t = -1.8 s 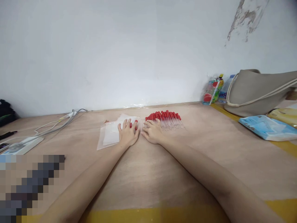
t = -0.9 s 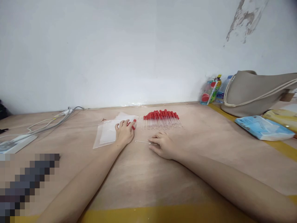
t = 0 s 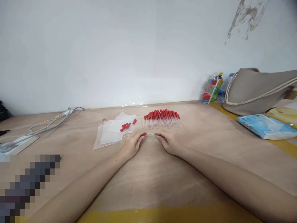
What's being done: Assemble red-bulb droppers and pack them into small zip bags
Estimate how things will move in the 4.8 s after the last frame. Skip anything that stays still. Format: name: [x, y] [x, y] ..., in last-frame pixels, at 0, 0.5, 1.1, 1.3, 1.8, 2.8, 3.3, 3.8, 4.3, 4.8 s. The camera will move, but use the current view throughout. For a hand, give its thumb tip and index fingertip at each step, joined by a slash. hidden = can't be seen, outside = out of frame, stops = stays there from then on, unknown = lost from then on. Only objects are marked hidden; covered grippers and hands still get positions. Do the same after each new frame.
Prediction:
red rubber bulb: [143, 134] [143, 136] [146, 141] [144, 142] [146, 143] [145, 114] stops
clear dropper tube: [151, 134] [152, 137] [154, 139] [154, 140] [154, 141] [146, 122] stops
red rubber bulb: [135, 121] [135, 121] [135, 121] [135, 121] [135, 121] [135, 121] [135, 121] [135, 121] [135, 118] [141, 135]
clear dropper tube: hidden hidden hidden hidden hidden hidden hidden [146, 131] [154, 141] [149, 145]
left hand: [143, 137]/[146, 134] [144, 137]/[145, 136] [148, 142]/[150, 142] [148, 143]/[149, 142] [149, 144]/[150, 143] [149, 116]/[146, 113] [135, 125]/[134, 121] [135, 123]/[134, 122] [136, 119]/[136, 120] [141, 133]/[141, 132]
right hand: [159, 136]/[154, 134] [157, 139]/[153, 138] [158, 138]/[155, 140] [157, 139]/[155, 141] [155, 140]/[159, 146] [156, 144]/[156, 140] [146, 134]/[147, 129] [145, 141]/[144, 134] [157, 145]/[155, 144] [155, 145]/[153, 144]

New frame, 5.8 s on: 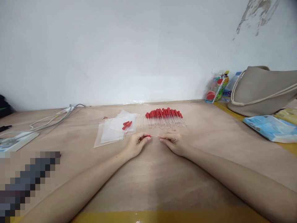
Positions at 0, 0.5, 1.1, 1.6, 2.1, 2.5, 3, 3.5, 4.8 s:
red rubber bulb: [148, 136] [148, 143] [143, 131] [148, 110] [144, 116] stops
clear dropper tube: [156, 137] [157, 142] [150, 138] [149, 120] [146, 124] stops
red rubber bulb: [124, 127] [124, 127] [124, 127] hidden hidden hidden [124, 126] [146, 139] [149, 142]
left hand: [150, 138]/[151, 138] [153, 145]/[153, 145] [149, 134]/[145, 129] [152, 113]/[149, 111] [133, 123]/[133, 122] [131, 126]/[131, 125] [132, 125]/[130, 122] [147, 141]/[149, 141] [149, 142]/[151, 144]
right hand: [161, 140]/[157, 139] [162, 141]/[158, 142] [154, 142]/[151, 141] [163, 136]/[160, 133] [158, 137]/[157, 139] [138, 133]/[139, 128] [162, 148]/[157, 145] [163, 140]/[163, 142] [160, 142]/[158, 142]

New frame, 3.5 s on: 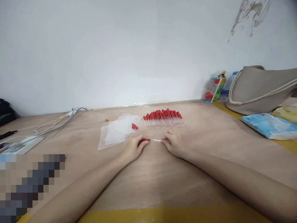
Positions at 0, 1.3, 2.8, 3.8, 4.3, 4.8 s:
red rubber bulb: [147, 140] [149, 143] [146, 146] [146, 142] [136, 116] [143, 114]
clear dropper tube: [157, 141] [156, 142] [154, 145] [155, 142] [143, 128] [144, 122]
left hand: [148, 142]/[149, 142] [149, 143]/[151, 145] [152, 147]/[152, 147] [151, 144]/[150, 141] [142, 119]/[136, 114] [145, 115]/[142, 114]
right hand: [163, 140]/[164, 143] [161, 142]/[159, 143] [155, 143]/[158, 149] [157, 141]/[162, 148] [156, 144]/[154, 140] [157, 144]/[155, 141]

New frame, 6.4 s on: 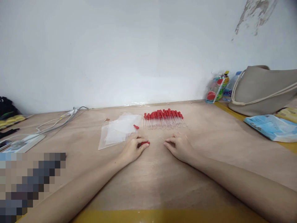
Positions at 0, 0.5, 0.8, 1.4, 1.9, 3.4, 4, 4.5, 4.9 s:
red rubber bulb: [147, 143] [151, 139] [150, 140] [152, 146] [151, 149] [145, 108] [146, 114] stops
clear dropper tube: [160, 142] [159, 139] [159, 142] [160, 145] [159, 147] [146, 119] [146, 121] stops
red rubber bulb: [136, 127] [136, 127] [136, 127] [136, 127] [136, 127] [136, 127] [137, 126] [140, 132] [144, 139]
clear dropper tube: hidden hidden hidden hidden hidden hidden hidden [153, 140] [163, 149]
left hand: [149, 144]/[150, 143] [151, 141]/[152, 140] [153, 141]/[153, 141] [154, 148]/[156, 147] [156, 150]/[157, 150] [148, 112]/[145, 110] [137, 127]/[138, 126] [136, 128]/[140, 124] [147, 141]/[144, 138]
right hand: [166, 143]/[166, 145] [166, 140]/[164, 141] [164, 143]/[163, 144] [164, 145]/[162, 147] [162, 146]/[161, 150] [164, 144]/[162, 139] [140, 133]/[142, 126] [161, 155]/[154, 151] [168, 153]/[165, 148]

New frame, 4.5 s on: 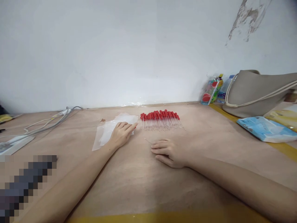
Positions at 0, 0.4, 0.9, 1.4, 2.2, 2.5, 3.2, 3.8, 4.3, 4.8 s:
red rubber bulb: [136, 134] [140, 140] [141, 145] [146, 142] [148, 148] [146, 149] [147, 152] [133, 124] [143, 114] [139, 118]
clear dropper tube: [149, 142] [160, 151] [161, 144] [156, 143] [155, 147] [155, 147] [155, 150] [140, 136] [144, 123] [140, 125]
left hand: [132, 130]/[137, 125] [144, 142]/[141, 140] [144, 146]/[145, 144] [148, 144]/[148, 142] [149, 149]/[153, 149] [151, 150]/[152, 150] [152, 153]/[153, 152] [139, 126]/[133, 121] [147, 114]/[144, 113] [144, 153]/[147, 141]
right hand: [157, 157]/[150, 153] [164, 154]/[161, 149] [162, 146]/[161, 147] [161, 144]/[161, 145] [159, 146]/[158, 148] [160, 147]/[158, 148] [156, 149]/[159, 153] [159, 144]/[158, 143] [164, 140]/[163, 140] [161, 144]/[157, 137]

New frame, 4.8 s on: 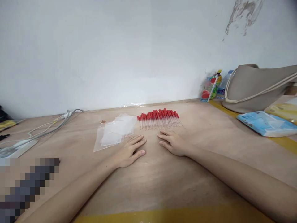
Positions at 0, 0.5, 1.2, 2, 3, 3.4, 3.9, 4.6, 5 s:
red rubber bulb: [138, 118] [138, 118] [138, 118] [138, 118] [138, 118] [138, 118] [138, 118] [136, 119] [140, 133]
clear dropper tube: [140, 125] [140, 125] [140, 125] [140, 125] [140, 125] [140, 125] [140, 126] [132, 128] [137, 143]
small clear zip bag: [126, 124] [125, 125] [127, 121] [162, 146] [161, 146] [163, 144] [160, 143] stops
left hand: [144, 153]/[147, 141] [126, 134]/[126, 130] [124, 130]/[128, 127] [151, 154]/[156, 146] [150, 157]/[156, 151] [151, 160]/[159, 145] [144, 131]/[142, 132] [131, 132]/[128, 131] [131, 138]/[138, 135]
right hand: [161, 143]/[157, 136] [162, 143]/[157, 136] [172, 129]/[169, 123] [166, 145]/[160, 139] [163, 153]/[157, 139] [164, 150]/[158, 135] [164, 147]/[159, 135] stops

